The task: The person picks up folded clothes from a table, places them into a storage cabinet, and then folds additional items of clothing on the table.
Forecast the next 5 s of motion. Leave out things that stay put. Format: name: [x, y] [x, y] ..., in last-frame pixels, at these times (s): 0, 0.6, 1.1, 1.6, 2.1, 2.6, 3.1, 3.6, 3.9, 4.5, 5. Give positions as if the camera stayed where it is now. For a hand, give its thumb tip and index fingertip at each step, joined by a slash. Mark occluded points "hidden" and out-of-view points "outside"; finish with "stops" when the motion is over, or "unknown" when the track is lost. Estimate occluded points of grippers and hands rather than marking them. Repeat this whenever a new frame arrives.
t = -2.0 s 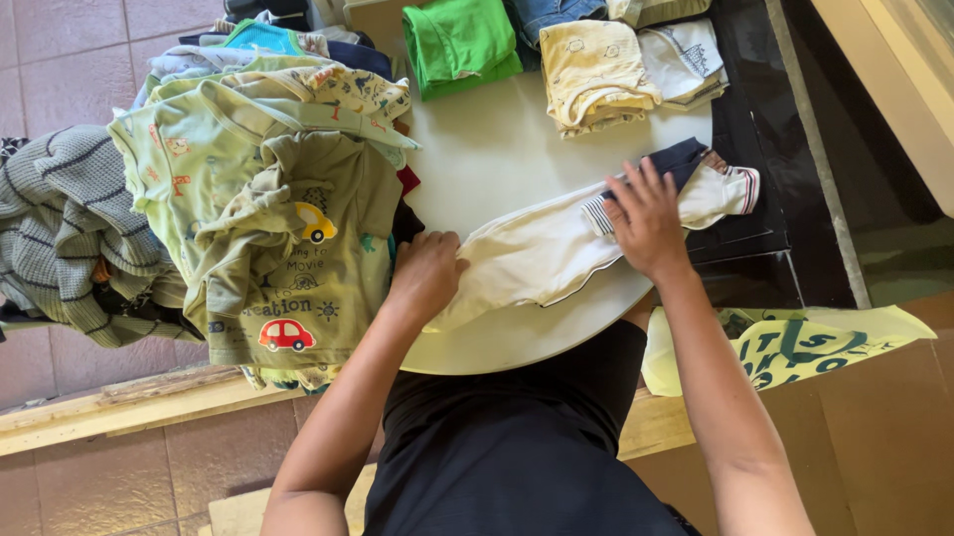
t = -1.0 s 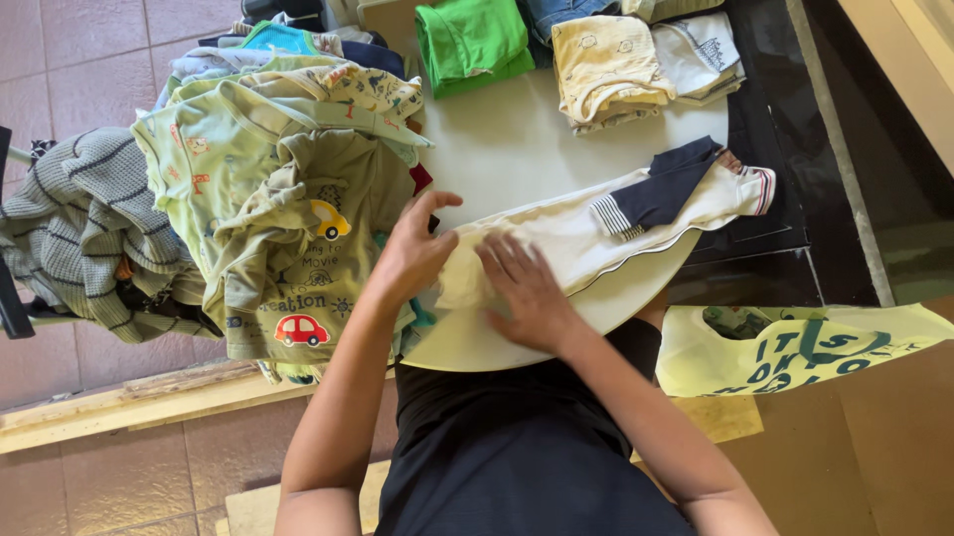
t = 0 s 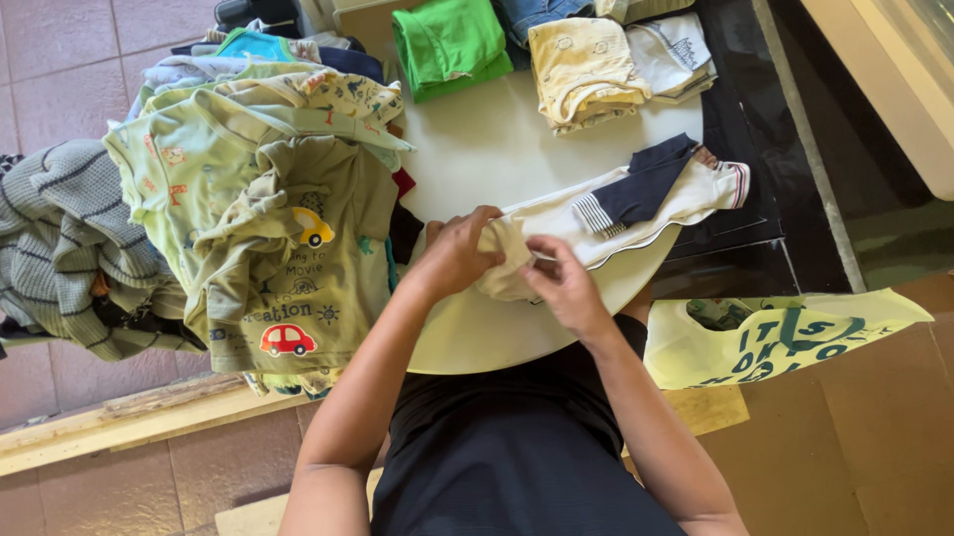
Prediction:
white baby romper with navy sleeves: [614, 216] [611, 218] [605, 222] [572, 243] [578, 238] [583, 233] [585, 233] [577, 232] [570, 233] [577, 252] [582, 246]
left hand: [503, 262]/[499, 217] [524, 246]/[510, 228] [502, 253]/[488, 226] [468, 269]/[458, 246] [483, 305]/[501, 271] [521, 261]/[497, 255] [526, 249]/[504, 249] [526, 250]/[501, 233] [518, 297]/[502, 230] [547, 235]/[532, 226] [547, 228]/[537, 201]
right hand: [529, 267]/[535, 234] [539, 258]/[571, 217] [490, 316]/[501, 280] [497, 351]/[488, 331] [550, 315]/[537, 302] [558, 290]/[583, 256] [572, 279]/[599, 254] [521, 329]/[540, 271] [562, 317]/[560, 276] [592, 270]/[596, 251] [593, 259]/[635, 249]

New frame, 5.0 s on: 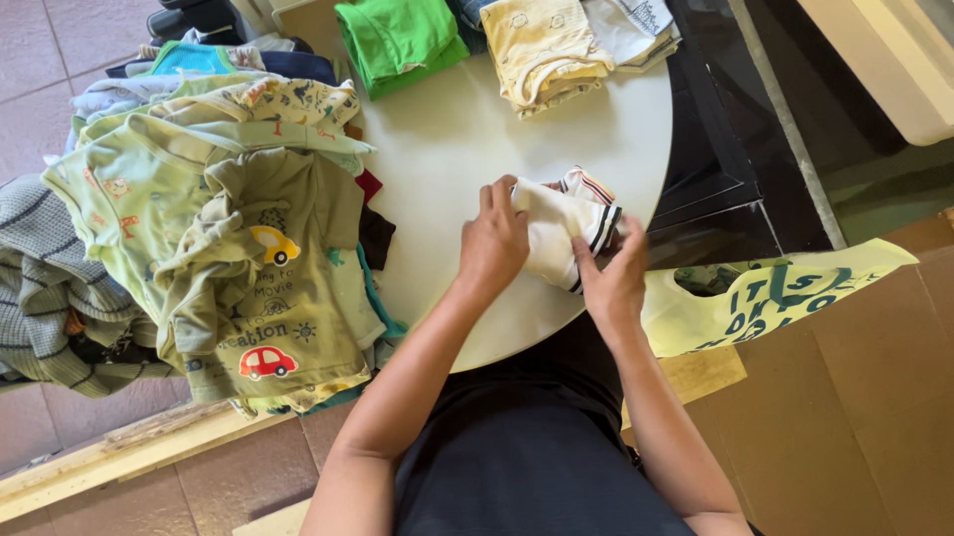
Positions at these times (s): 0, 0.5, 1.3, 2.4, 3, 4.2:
white baby romper with navy sleeves: [563, 228] [571, 211] [562, 217] [492, 208] stops
left hand: [525, 215]/[512, 187] [563, 229]/[550, 181] [541, 229]/[512, 205] [497, 241]/[507, 213] [515, 244]/[493, 187] [484, 236]/[462, 184]
right hand: [576, 240]/[618, 223] [549, 249]/[569, 204] [552, 256]/[588, 211] [552, 246]/[559, 215] [545, 196]/[553, 191] [504, 251]/[504, 206]

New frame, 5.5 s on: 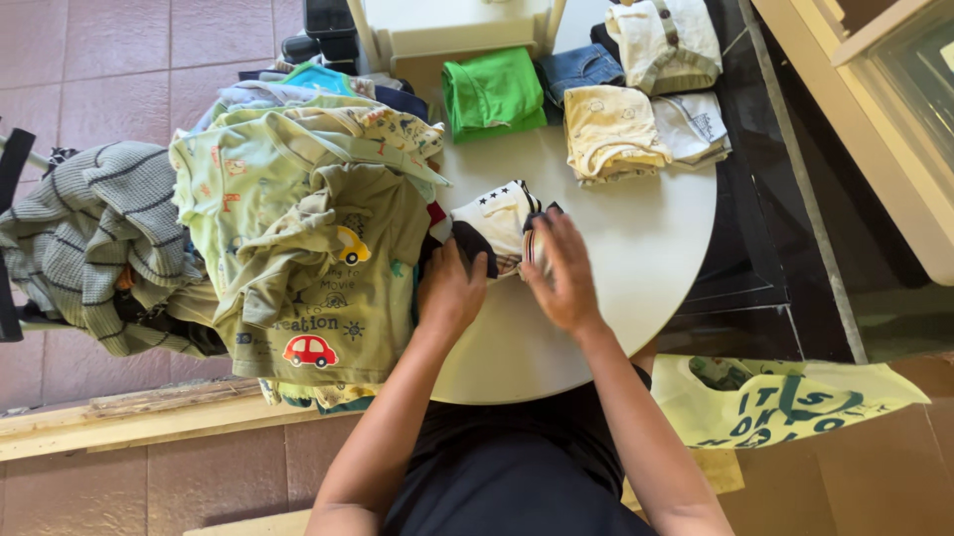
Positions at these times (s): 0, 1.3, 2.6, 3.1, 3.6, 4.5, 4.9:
white baby romper with navy sleeves: [499, 228] [531, 267] [533, 242] [507, 83] [501, 77] stops
left hand: [485, 254]/[454, 240] [517, 286]/[516, 252] [514, 259]/[512, 236] [494, 86]/[493, 81] [484, 83]/[458, 70] [538, 83]/[523, 48] [535, 79]/[522, 51]
right hand: [532, 262]/[545, 223] [597, 253]/[584, 250] [587, 234]/[571, 233] [562, 254]/[555, 248] [562, 248]/[552, 242] [547, 229]/[550, 204] [546, 232]/[549, 207]

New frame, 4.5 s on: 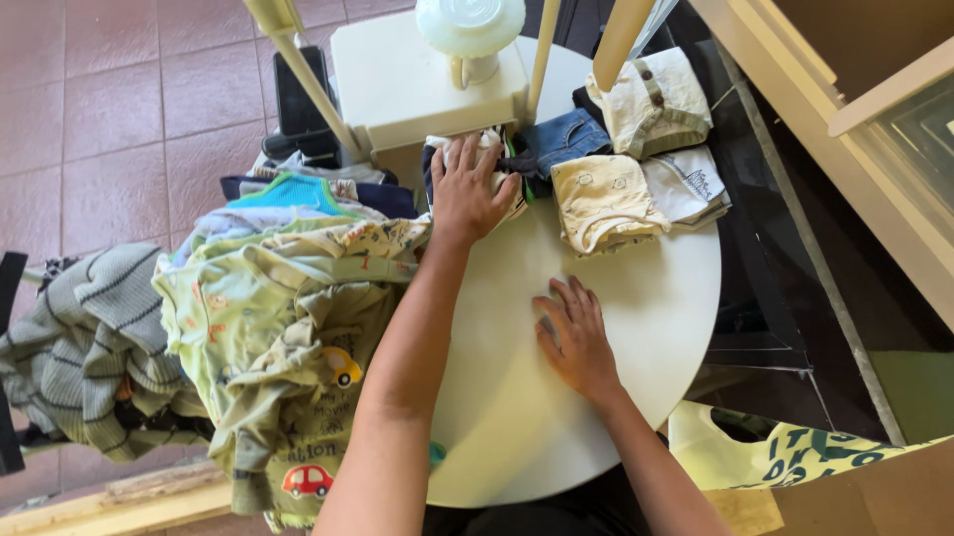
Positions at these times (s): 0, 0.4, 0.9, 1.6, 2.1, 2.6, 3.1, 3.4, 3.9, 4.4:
white baby romper with navy sleeves: [477, 170] [478, 172] [481, 176] [496, 190] stops
stack of folded pale yellow clothes: [607, 203] [607, 203] [607, 203] [607, 203] [607, 203] [607, 203] [607, 203] [607, 203] [620, 209] [600, 287]
clear cabinet door with label: [917, 164] [917, 164] [917, 164] outside outside outside outside outside stops
left hand: [515, 177]/[496, 141] [512, 171]/[496, 141] [523, 177]/[509, 139] [841, 141]/[827, 57] [799, 227]/[807, 167] [652, 279]/[667, 236] [611, 273]/[630, 228] [567, 227]/[555, 198] [589, 214]/[582, 227] [561, 287]/[535, 284]
right hand: [540, 326]/[540, 300] [539, 328]/[540, 301] [547, 331]/[546, 313] [629, 366]/[627, 354] [638, 365]/[630, 354] [895, 436]/[871, 412] [883, 433]/[873, 410] [818, 385]/[798, 369] [629, 326]/[613, 317] [654, 344]/[648, 336]

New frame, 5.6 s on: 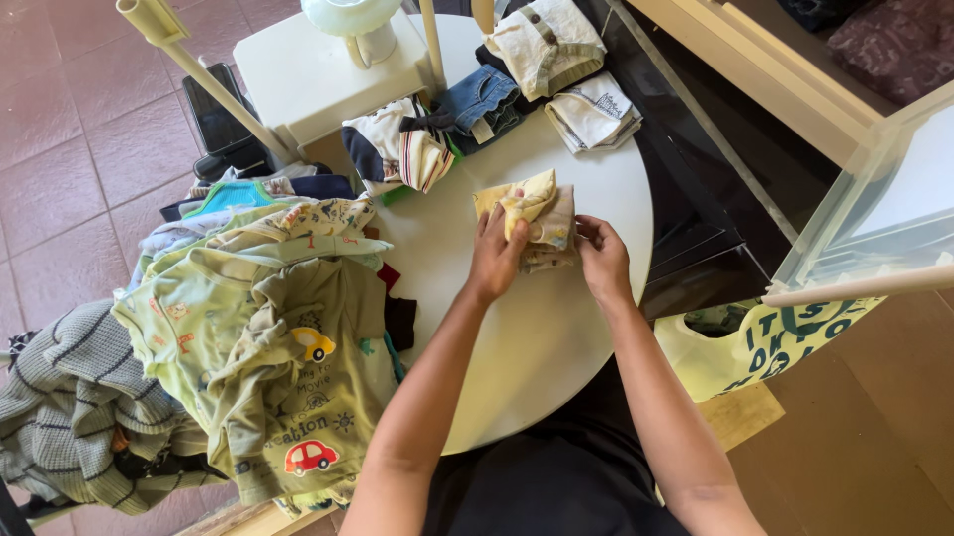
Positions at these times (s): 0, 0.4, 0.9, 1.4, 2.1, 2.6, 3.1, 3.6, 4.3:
stack of folded pale yellow clothes: [526, 222] [532, 232] [541, 239] [540, 236] [533, 242] [538, 246] [538, 245] [540, 250] [554, 275]
left hand: [527, 223]/[525, 194] [490, 200]/[507, 212] [570, 278]/[561, 219] [570, 254]/[553, 203] [550, 270]/[543, 212] [570, 284]/[563, 224] [511, 239]/[482, 213] [517, 246]/[490, 244] [519, 237]/[515, 217]
right hand: [578, 237]/[577, 221] [574, 238]/[579, 226] [588, 234]/[585, 216] [602, 215]/[607, 191] [577, 254]/[591, 217] [597, 247]/[588, 222] [556, 240]/[557, 211] [561, 258]/[581, 230] [570, 258]/[582, 238]

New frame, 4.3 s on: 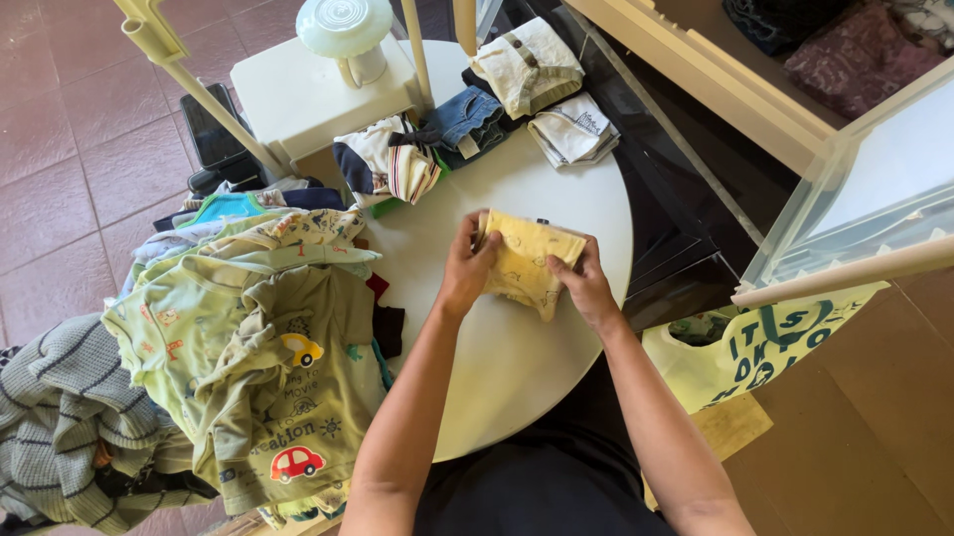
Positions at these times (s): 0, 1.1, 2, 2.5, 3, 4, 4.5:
stack of folded pale yellow clothes: [529, 261] [523, 265] [525, 253] [533, 263] [542, 241] stops
left hand: [501, 235]/[497, 216] [505, 246]/[488, 208] [500, 220]/[509, 219] [522, 266]/[520, 242] [519, 251]/[498, 226] [545, 297]/[539, 242] [535, 274]/[540, 243]
right hand: [551, 255]/[562, 237] [550, 273]/[556, 236] [544, 253]/[548, 230] [548, 262]/[556, 242] [557, 250]/[570, 236] [570, 250]/[592, 239] [569, 254]/[577, 242]

